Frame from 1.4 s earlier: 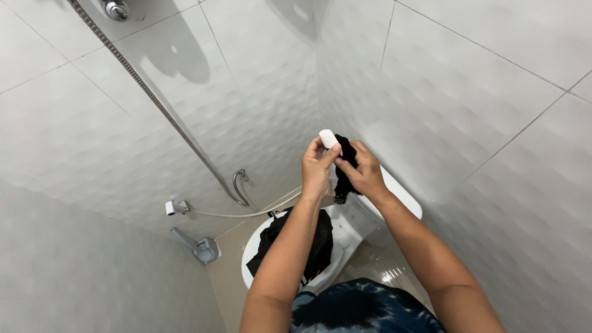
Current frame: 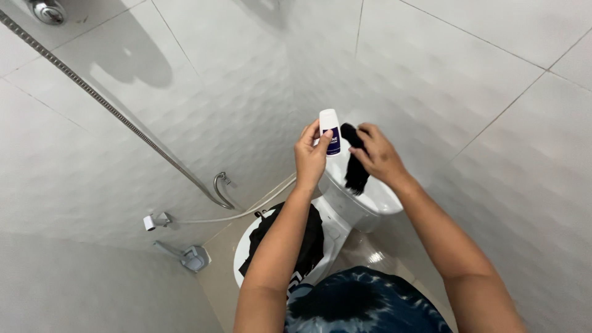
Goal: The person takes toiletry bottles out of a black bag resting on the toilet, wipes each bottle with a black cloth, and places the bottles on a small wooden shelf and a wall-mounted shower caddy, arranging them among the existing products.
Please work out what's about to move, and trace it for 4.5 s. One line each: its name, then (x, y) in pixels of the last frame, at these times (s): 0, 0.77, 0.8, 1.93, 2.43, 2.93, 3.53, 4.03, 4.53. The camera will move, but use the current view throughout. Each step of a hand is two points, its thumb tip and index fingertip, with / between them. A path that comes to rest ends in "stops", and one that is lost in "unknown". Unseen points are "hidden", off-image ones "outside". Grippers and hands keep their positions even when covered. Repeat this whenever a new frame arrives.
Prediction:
white acne lotion bottle with dark blue label: (330, 132) (306, 85) (305, 80) hidden outside outside outside outside outside
black cloth: (355, 160) (366, 154) (366, 154) (366, 154) (366, 154) (366, 154) (366, 154) hidden hidden
left hand: (330, 132)/(325, 118) (308, 86)/(303, 63) (306, 80)/(300, 56) outside outside outside outside outside outside
right hand: (353, 150)/(357, 133) (303, 73)/(305, 61) (301, 68)/(303, 54) unknown

